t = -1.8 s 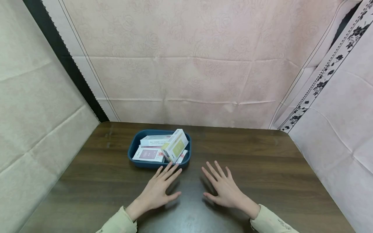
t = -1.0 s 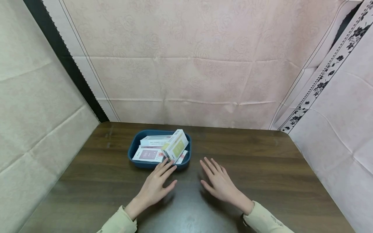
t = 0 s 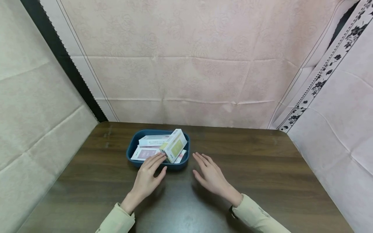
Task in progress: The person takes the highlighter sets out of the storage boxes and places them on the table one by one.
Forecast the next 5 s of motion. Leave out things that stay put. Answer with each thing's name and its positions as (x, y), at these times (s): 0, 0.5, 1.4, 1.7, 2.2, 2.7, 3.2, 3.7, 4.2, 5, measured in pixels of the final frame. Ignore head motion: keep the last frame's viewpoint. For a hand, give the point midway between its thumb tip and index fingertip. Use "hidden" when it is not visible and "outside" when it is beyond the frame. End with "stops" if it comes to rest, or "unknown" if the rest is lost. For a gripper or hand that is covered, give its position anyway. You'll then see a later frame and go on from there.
left hand: (165, 163) (154, 155) (139, 145) (136, 144) (134, 141) (135, 140) (139, 140) unknown
right hand: (192, 162) (187, 158) (178, 150) (175, 149) (173, 148) (175, 144) (179, 139) (182, 133) (181, 130) (174, 131)

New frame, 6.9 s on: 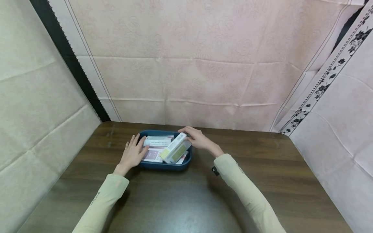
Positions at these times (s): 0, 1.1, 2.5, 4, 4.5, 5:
white highlighter box with yellow-green panel: (176, 149) (179, 152) (182, 152) (187, 155) (188, 156) (193, 154)
right hand: (180, 136) (184, 143) (191, 144) (199, 156) (199, 159) (203, 157)

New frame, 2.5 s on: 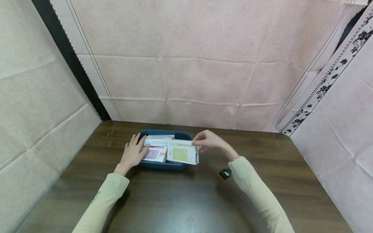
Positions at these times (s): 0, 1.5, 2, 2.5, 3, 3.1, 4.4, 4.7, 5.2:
white highlighter box with yellow-green panel: (182, 152) (188, 155) (189, 155) (194, 153) (201, 149) (202, 148) (207, 144) stops
right hand: (192, 144) (199, 156) (200, 159) (204, 157) (211, 154) (211, 153) stops

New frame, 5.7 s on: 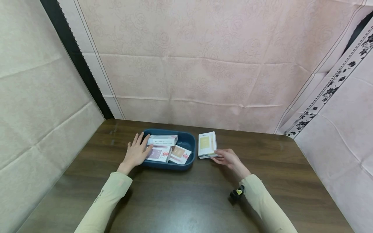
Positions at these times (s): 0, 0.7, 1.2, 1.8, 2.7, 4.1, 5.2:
right hand: (213, 152) (215, 152) (216, 153) (217, 153) (218, 152) (199, 146) (185, 141)

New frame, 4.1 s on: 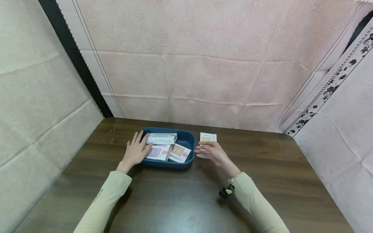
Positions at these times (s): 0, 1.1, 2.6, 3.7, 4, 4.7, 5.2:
right hand: (199, 144) (184, 140) (174, 135) (174, 135) (175, 137) (176, 137) (178, 137)

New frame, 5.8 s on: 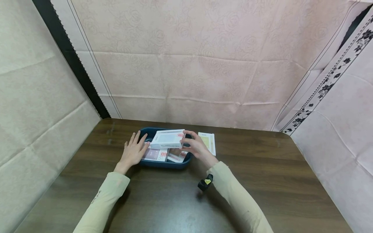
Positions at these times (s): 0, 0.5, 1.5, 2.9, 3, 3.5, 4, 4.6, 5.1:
white highlighter box with pale blue panel: (168, 138) (173, 138) (185, 140) (209, 140) (210, 140) (218, 141) (225, 144) (230, 145) (231, 145)
right hand: (180, 136) (186, 136) (199, 138) (221, 141) (223, 141) (230, 144) (236, 147) stops

